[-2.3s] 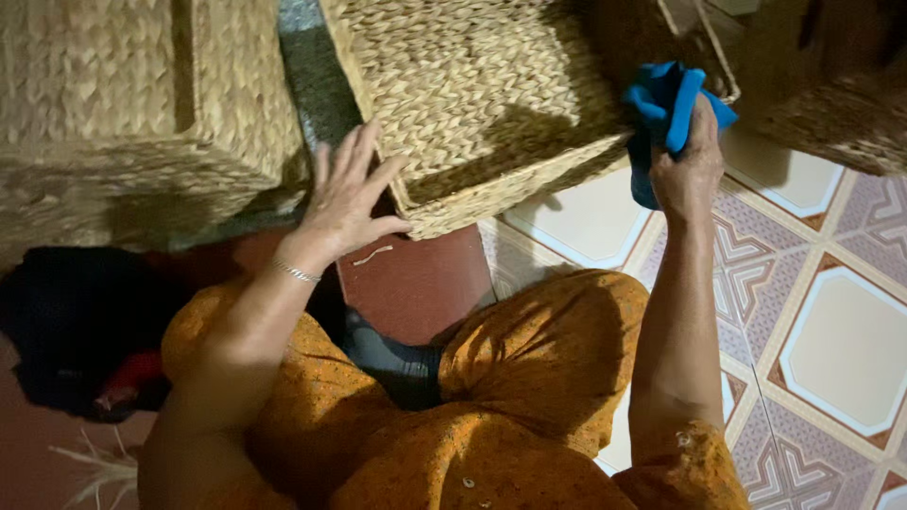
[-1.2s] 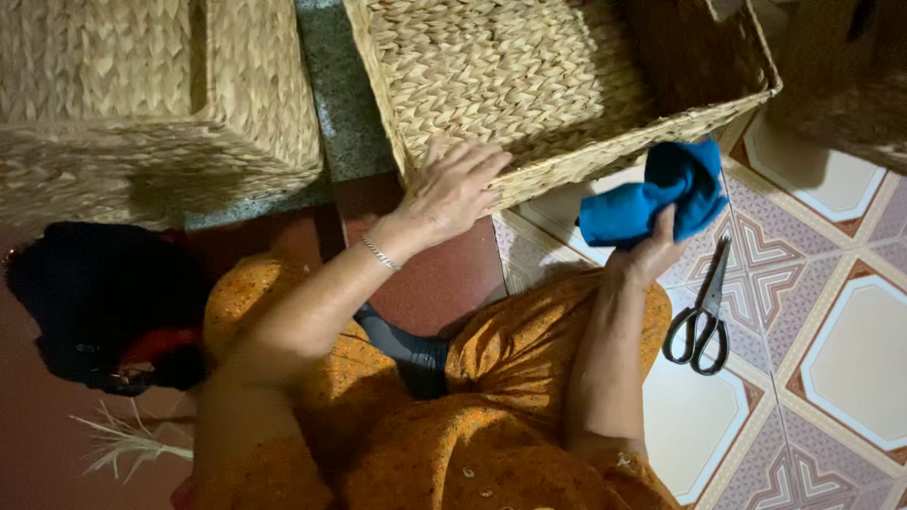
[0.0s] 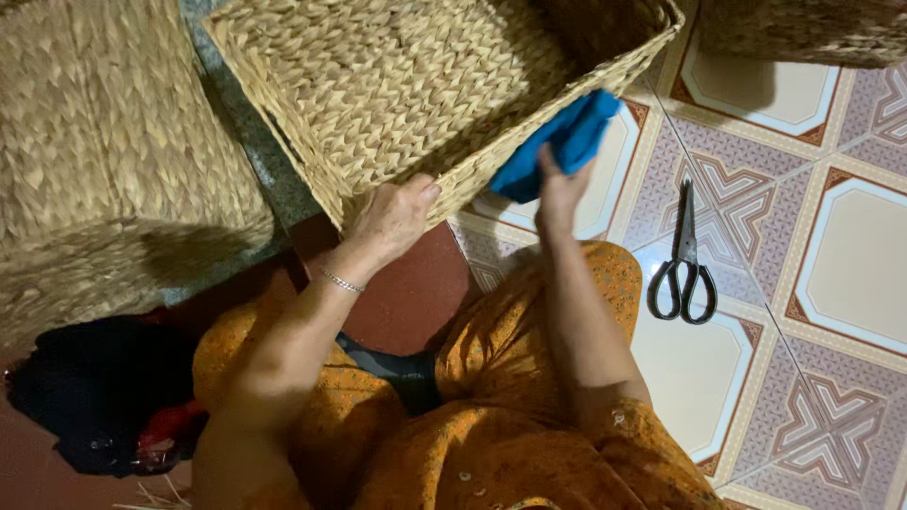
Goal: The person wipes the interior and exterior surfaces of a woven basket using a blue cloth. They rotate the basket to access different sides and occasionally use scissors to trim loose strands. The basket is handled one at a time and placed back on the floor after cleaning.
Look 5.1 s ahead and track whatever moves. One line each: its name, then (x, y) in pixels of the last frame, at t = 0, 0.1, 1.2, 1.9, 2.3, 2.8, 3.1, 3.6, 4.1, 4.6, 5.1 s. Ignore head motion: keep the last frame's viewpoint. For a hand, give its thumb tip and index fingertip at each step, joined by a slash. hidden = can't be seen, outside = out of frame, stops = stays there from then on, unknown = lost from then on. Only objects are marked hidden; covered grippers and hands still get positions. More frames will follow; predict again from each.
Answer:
woven rectangular basket: (432, 92) (431, 96) (456, 75) (483, 73) (475, 68) (467, 62) (451, 42) (447, 40) (446, 34) (437, 18) (437, 15)
blue cloth: (560, 144) (520, 171) (529, 167) (588, 181) (518, 220) (609, 194) (627, 104) (517, 119) (558, 96) (400, 148) (532, 108)
left hand: (431, 187)/(422, 200) (429, 188)/(423, 200) (445, 175)/(441, 184) (552, 195)/(536, 141) (356, 179)/(335, 120) (433, 211)/(412, 206) (450, 178)/(437, 177) (391, 179)/(385, 135) (400, 178)/(384, 125) (389, 179)/(359, 107) (397, 166)/(385, 165)
right hand: (543, 144)/(575, 123) (497, 181)/(536, 156) (508, 172)/(543, 145) (567, 194)/(594, 172) (491, 258)/(529, 220) (580, 217)/(618, 200) (603, 132)/(644, 101) (510, 152)/(520, 112) (557, 133)/(576, 94) (409, 200)/(402, 149) (533, 161)/(545, 101)

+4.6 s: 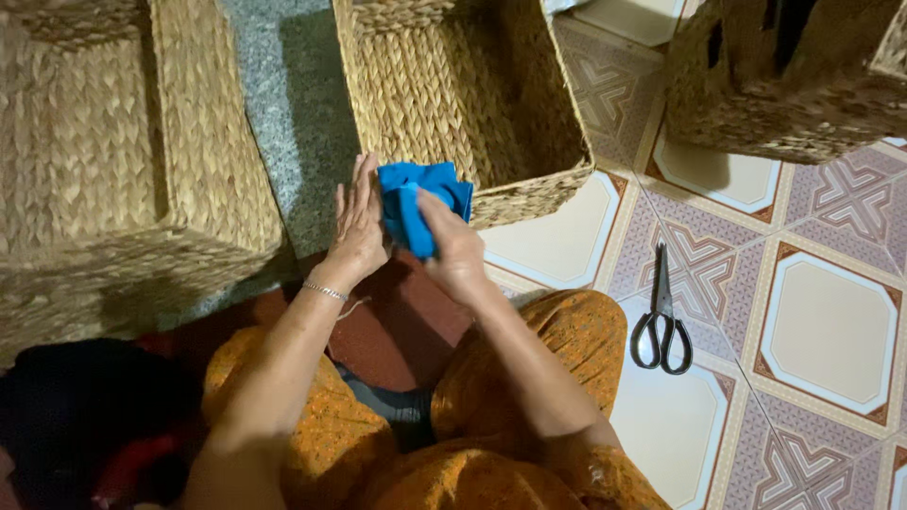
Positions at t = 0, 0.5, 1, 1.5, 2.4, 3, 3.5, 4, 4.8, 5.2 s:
woven rectangular basket: (461, 102) (459, 100) (494, 128) (497, 102) (498, 79) (489, 70) (497, 64) (499, 80) (496, 102) (496, 105)
blue cloth: (419, 203) (536, 176) (675, 220) (630, 52) (560, 72) (615, 74) (406, 162) (641, 75) (518, 131) (514, 108)
left hand: (406, 228)/(388, 165) (414, 218)/(403, 217) (471, 199)/(440, 222) (425, 28)/(394, 89) outside/(366, 46) outside/(352, 37) outside outside (384, 19)/(352, 75) (415, 44)/(386, 97)
right hand: (422, 249)/(422, 203) (534, 221)/(547, 171) (651, 237)/(681, 220) (615, 106)/(632, 63) (544, 151)/(572, 75) (606, 102)/(628, 76) (432, 224)/(413, 165) (623, 121)/(668, 73) (557, 148)/(562, 124) (473, 173)/(527, 122)

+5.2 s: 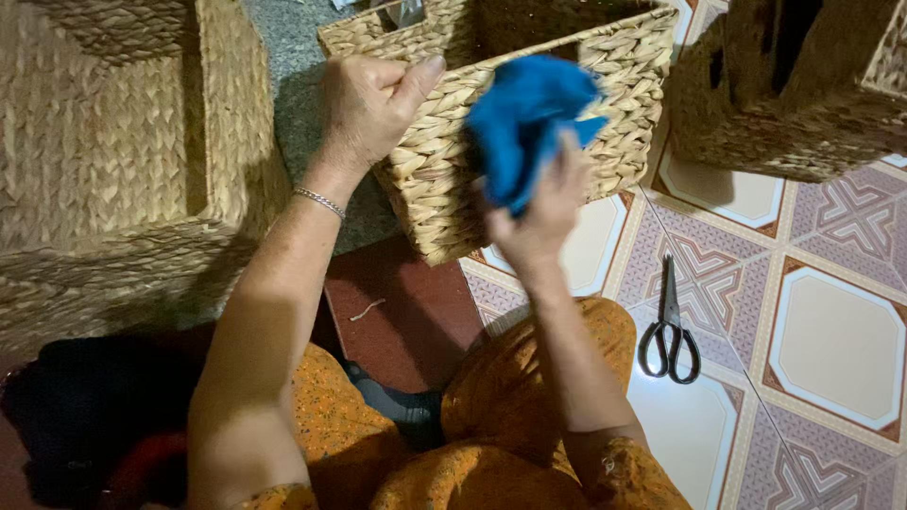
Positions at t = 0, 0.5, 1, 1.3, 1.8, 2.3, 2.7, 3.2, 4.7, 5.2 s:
woven rectangular basket: (510, 120) (492, 126) (484, 156) (488, 182) (494, 182) (505, 166) (524, 153) (559, 145) (556, 152) (549, 143)
blue cloth: (527, 122) (477, 234) (640, 223) (576, 215) (523, 234) (448, 271) (537, 258) (708, 183) (482, 188) (506, 200)
left hand: (438, 64)/(410, 111) (442, 138)/(405, 161) (481, 268)/(444, 276) (467, 303)/(455, 270) (448, 295)/(402, 222) (455, 302)/(432, 259) (505, 341)/(519, 307) (449, 236)/(451, 209) (411, 248)/(400, 175) (410, 245)/(410, 182)
right hand: (488, 181)/(539, 134) (490, 253)/(490, 234) (627, 235)/(651, 213) (565, 246)/(591, 217) (532, 269)/(545, 227) (460, 300)/(463, 255) (532, 280)/(552, 249) (718, 197)/(721, 185) (490, 228)/(488, 174) (541, 223)/(530, 180)

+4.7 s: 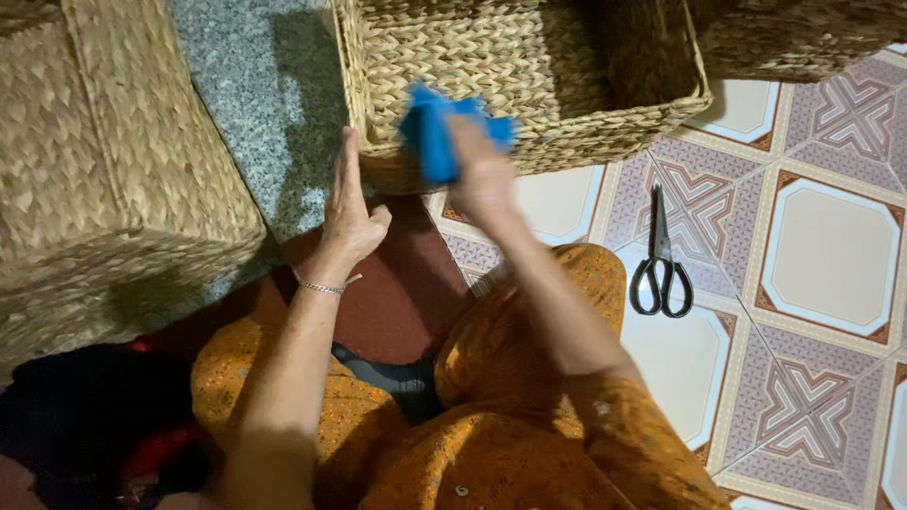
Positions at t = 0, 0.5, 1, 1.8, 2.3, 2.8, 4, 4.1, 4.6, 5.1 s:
woven rectangular basket: (522, 78) (514, 67) (509, 75) (520, 63) (512, 60) (513, 73) (480, 55) (469, 55) (481, 48) (481, 56)
blue cloth: (445, 130) (474, 141) (682, 86) (434, 147) (650, 92) (670, 114) (470, 93) outside outside (451, 76)
left hand: (377, 209)/(348, 128) (375, 205)/(362, 134) (389, 205)/(361, 135) (369, 189)/(331, 121) (409, 164)/(388, 132) (428, 174)/(402, 170) (282, 22)/(270, 33) (287, 23)/(272, 30) (283, 8)/(276, 27) (282, 22)/(270, 31)
right hand: (460, 174)/(449, 114) (515, 162)/(497, 115) (673, 120)/(701, 70) (455, 164)/(455, 124) (632, 141)/(672, 83) (662, 137)/(687, 113) (500, 128)/(489, 105) (607, 29)/outside (520, 54)/(507, 7) (485, 114)/(457, 90)

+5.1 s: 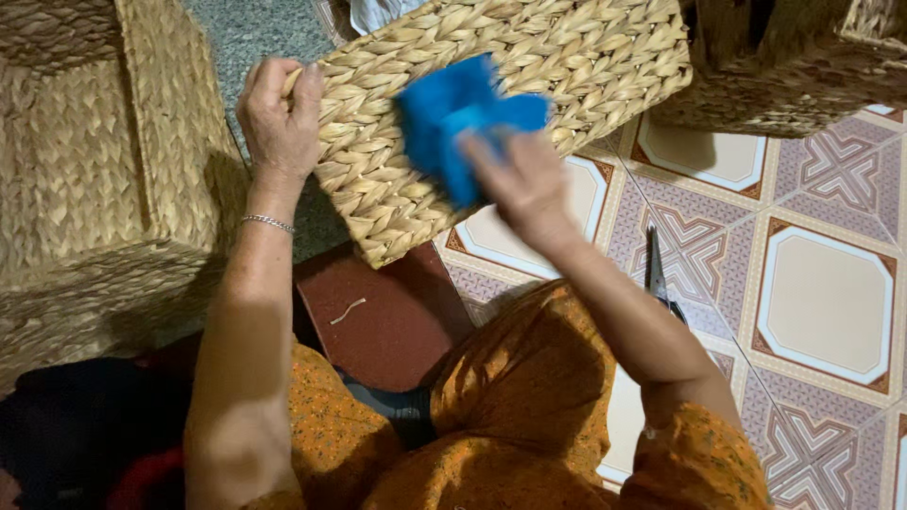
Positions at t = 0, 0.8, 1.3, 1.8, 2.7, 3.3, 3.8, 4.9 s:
woven rectangular basket: (489, 106) (487, 97) (491, 98) (481, 90) (486, 94) (477, 104) (480, 103) (485, 117)
blue cloth: (461, 122) (523, 58) (470, 105) (557, 28) (661, 22) (503, 95) (661, 100) (672, 81)
left hand: (315, 72)/(304, 78) (314, 55)/(300, 69) (305, 57)/(304, 81) (276, 56)/(308, 66) (304, 58)/(298, 73) (295, 61)/(275, 42) (265, 116)/(245, 79) (320, 190)/(332, 208)
right hand: (490, 156)/(466, 134) (530, 134)/(525, 65) (492, 115)/(477, 113) (546, 94)/(536, 14) (629, 40)/(650, 8) (515, 129)/(490, 120) (678, 65)/(683, 44) (681, 40)/(691, 22)

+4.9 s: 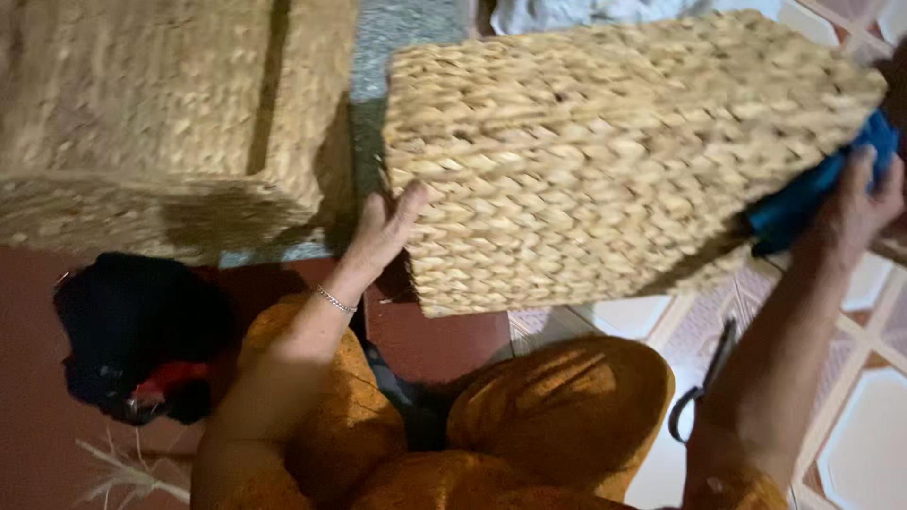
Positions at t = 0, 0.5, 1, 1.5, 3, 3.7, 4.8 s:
woven rectangular basket: (602, 163) (569, 180) (561, 178) (548, 168) (581, 190) (586, 182) (579, 169)
blue cloth: (822, 184) (647, 161) (662, 214) (746, 243) (751, 144) (549, 85) (524, 217)
left hand: (419, 188)/(420, 203) (433, 169)/(404, 130) (440, 190)/(412, 152) (438, 193)/(396, 150) (461, 239)/(438, 205) (460, 246)/(440, 208) (438, 191)/(428, 192)
right hand: (851, 145)/(870, 129) (602, 222)/(608, 186) (635, 246)/(635, 227) (762, 226)/(776, 208) (713, 154)/(734, 131) (539, 104)/(528, 79) (523, 268)/(520, 238)

